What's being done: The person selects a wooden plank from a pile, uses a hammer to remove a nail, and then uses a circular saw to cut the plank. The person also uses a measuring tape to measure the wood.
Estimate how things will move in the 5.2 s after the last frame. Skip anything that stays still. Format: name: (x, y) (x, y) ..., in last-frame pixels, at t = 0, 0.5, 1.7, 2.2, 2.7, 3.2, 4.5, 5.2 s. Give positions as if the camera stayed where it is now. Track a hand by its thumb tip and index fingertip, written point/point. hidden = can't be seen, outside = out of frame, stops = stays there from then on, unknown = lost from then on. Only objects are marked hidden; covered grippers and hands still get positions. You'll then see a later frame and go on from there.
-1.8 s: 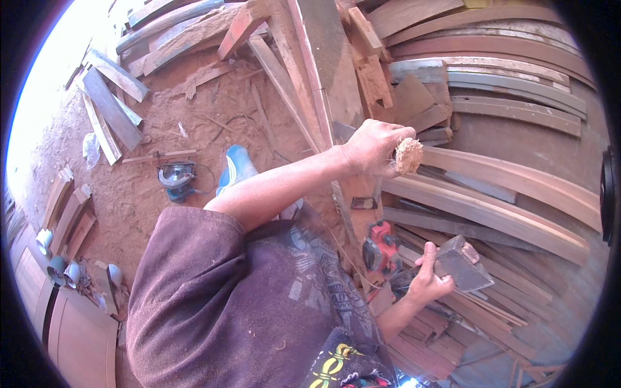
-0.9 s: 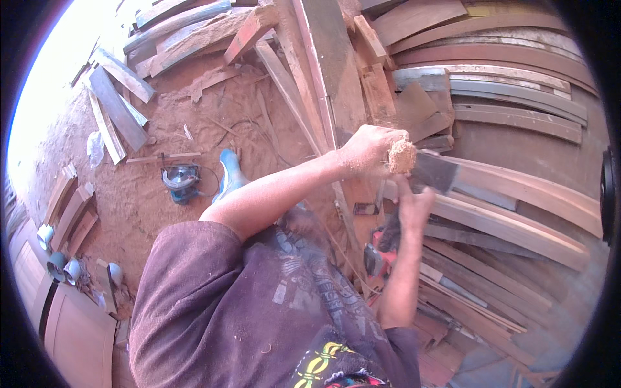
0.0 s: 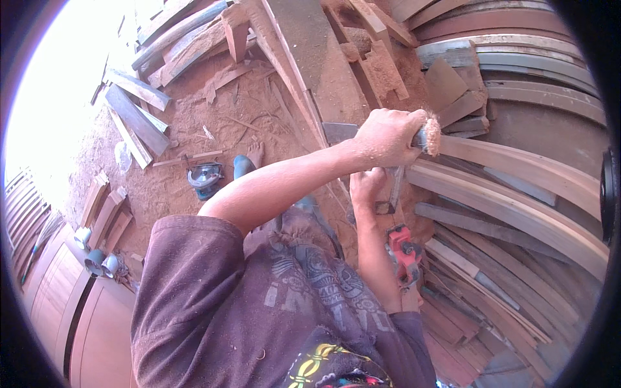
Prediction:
wide chisel with frayed wooden handle: (383, 135) (381, 136) (369, 135) (370, 125) (365, 98) (319, 55) (295, 163) (290, 166)
hatchet with dark handle: (369, 173) (368, 170) (369, 189) (372, 186) (376, 181) (375, 177) (377, 180) (379, 181)
left hand: (416, 149)/(415, 132) (409, 150)/(410, 130) (402, 144)/(402, 130) (398, 143)/(402, 121) (380, 111)/(380, 102) (343, 62)/(341, 53) (312, 175)/(330, 127) (303, 176)/(328, 136)
right hand: (354, 154)/(363, 152) (353, 156)/(363, 154) (352, 167)/(357, 176) (355, 162)/(365, 162) (358, 163)/(368, 166) (356, 162)/(367, 165) (364, 159)/(375, 164) (364, 161)/(375, 163)

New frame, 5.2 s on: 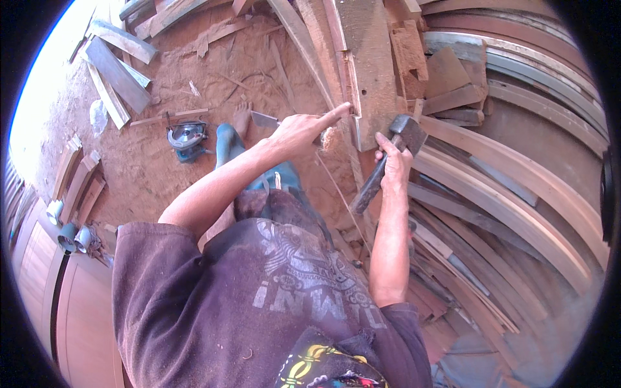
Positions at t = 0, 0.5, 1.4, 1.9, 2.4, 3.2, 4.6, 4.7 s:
wide chisel with frayed wooden handle: (299, 130) (293, 106) (302, 116) (315, 112) (300, 120) (306, 139) (319, 147) (319, 146)
hatchet with dark handle: (391, 157) (385, 155) (371, 164) (392, 153) (357, 161) (351, 162) (371, 166) (372, 164)
notched plank with red-painted edge: (364, 39) (364, 39) (368, 50) (356, 35) (340, 33) (358, 37) (366, 44) (369, 42)
left hand: (312, 142)/(347, 103) (321, 114)/(310, 73) (323, 131)/(324, 106) (338, 127)/(328, 106) (328, 136)/(309, 117) (338, 146)/(312, 128) (371, 155)/(319, 98) (370, 154)/(319, 98)
right hand: (378, 135)/(387, 138) (371, 132)/(377, 142) (359, 145)/(362, 141) (383, 130)/(389, 131) (347, 146)/(348, 141) (339, 151)/(336, 151) (359, 149)/(357, 154) (359, 148)/(356, 154)

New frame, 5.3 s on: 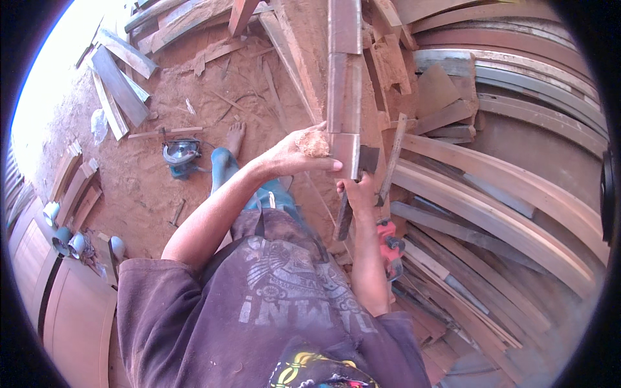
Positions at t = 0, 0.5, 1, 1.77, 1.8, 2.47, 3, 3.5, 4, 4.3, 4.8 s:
wide chisel with frayed wooden handle: (305, 147) (292, 149) (274, 154) (340, 154) (344, 150) (359, 132) (360, 128) (372, 118) (288, 127) (292, 132) (298, 128)
hatchet with dark handle: (355, 184) (355, 183) (357, 185) (378, 233) (380, 234) (383, 234) (410, 218) (405, 217) (364, 172) stops
notched plank with red-painted edge: (345, 53) (325, 60) (322, 56) (325, 48) (325, 48) (325, 48) (325, 48) (325, 48) (325, 48) (325, 48) (333, 53)
left hand: (339, 169)/(336, 137) (320, 160)/(297, 134) (317, 161)/(297, 128) (365, 191)/(376, 172) (372, 192)/(384, 174) (381, 174)/(391, 156) (382, 167)/(398, 146) (403, 158)/(410, 147) (320, 140)/(321, 123) (312, 137)/(308, 124) (324, 135)/(315, 122)
right hand: (341, 170)/(344, 174) (338, 167)/(340, 171) (341, 169)/(344, 174) (368, 207)/(368, 216) (371, 208)/(370, 218) (376, 208)/(380, 213) (396, 191)/(406, 188) (388, 192)/(394, 199) (351, 154)/(356, 162) (346, 150)/(352, 159) (346, 151)/(357, 153)

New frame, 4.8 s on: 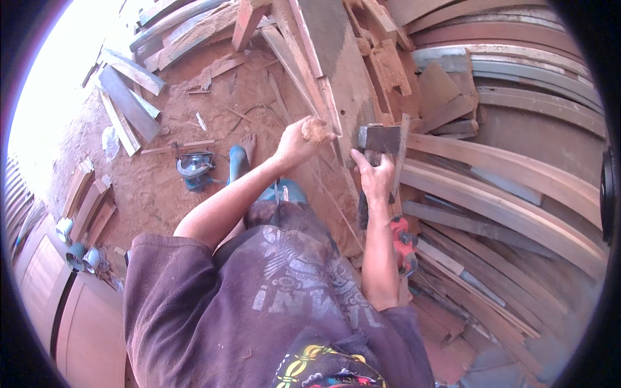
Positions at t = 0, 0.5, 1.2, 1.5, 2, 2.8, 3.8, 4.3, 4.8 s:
wide chisel with frayed wooden handle: (309, 133) (299, 141) (287, 136) (277, 135) (248, 119) (381, 132) (401, 183) (397, 127) (387, 194)
hatchet with dark handle: (373, 165) (360, 162) (364, 198) (407, 248) (393, 285) (374, 268) (392, 278) stops
notched plank with red-painted edge: (335, 60) (326, 61) (336, 58) (333, 53) (333, 49) (333, 49) (333, 49) (334, 54) (330, 48)
left hand: (334, 137)/(324, 126) (328, 155)/(315, 143) (320, 149)/(293, 134) (310, 145)/(284, 131) (288, 123)/(264, 110) (403, 141)/(386, 116) (372, 216)/(411, 192) (303, 149)/(272, 107) (307, 133)/(298, 87)
right hand: (355, 151)/(366, 152) (341, 151)/(349, 149) (354, 186)/(354, 185) (412, 235)/(409, 236) (405, 273)/(400, 274) (382, 260)/(381, 262) (399, 200)/(396, 178) (410, 123)/(395, 116) (399, 182)/(391, 177)

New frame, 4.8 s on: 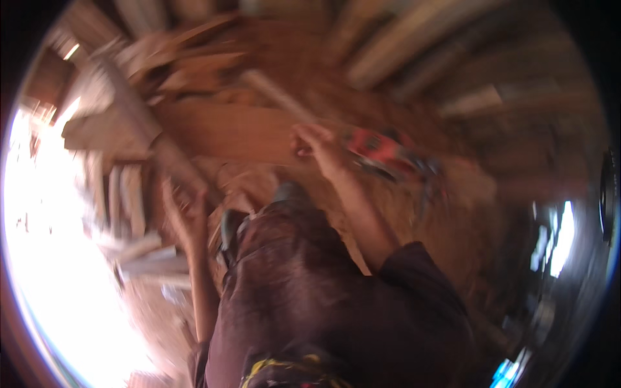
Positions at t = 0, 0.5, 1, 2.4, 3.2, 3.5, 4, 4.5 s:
wide chisel with frayed wooden handle: (309, 145) (434, 195) hidden hidden hidden hidden hidden hidden
notched plank with red-painted edge: (153, 139) (148, 140) (138, 138) (149, 137) (152, 143) (152, 143) (153, 137) (157, 134)
red-handled pincers: (454, 187) (454, 187) (454, 187) (486, 140) (231, 141) (211, 121) (210, 126) (166, 146)
left hand: (203, 192)/(169, 179) (191, 183)/(154, 174) (190, 186)/(148, 183) (214, 179)/(170, 185) (213, 192)/(227, 189) (218, 201)/(228, 195) (221, 186)/(209, 176) (228, 181)/(212, 173)
right hand: (302, 127)/(295, 130) (429, 193)/(431, 194) (426, 182)/(431, 183) (496, 131)/(482, 124) (216, 187)/(219, 159) (209, 146)/(216, 145) (244, 99)/(204, 107) (175, 112)/(160, 124)

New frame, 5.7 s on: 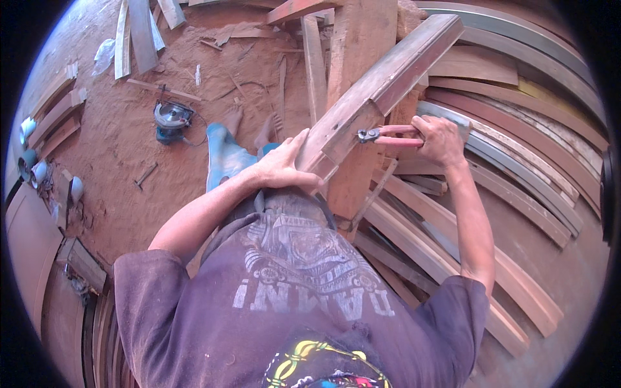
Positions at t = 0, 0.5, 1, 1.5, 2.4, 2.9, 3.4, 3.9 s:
red-handled pincers: (396, 136) (415, 170) (407, 134) (407, 123) (421, 186) (385, 162) (377, 153) (380, 144)
left hand: (316, 184)/(302, 129) (314, 181)/(300, 128) (319, 177)/(302, 126) (323, 179)/(306, 126) (319, 183)/(305, 129) (331, 181)/(314, 126) (327, 172)/(314, 130) (322, 179)/(312, 129)
right hand: (415, 134)/(419, 130) (399, 174)/(400, 167) (435, 156)/(430, 123) (434, 123)/(436, 120) (411, 186)/(409, 183) (415, 173)/(405, 145) (389, 161)/(393, 141) (401, 144)/(403, 137)

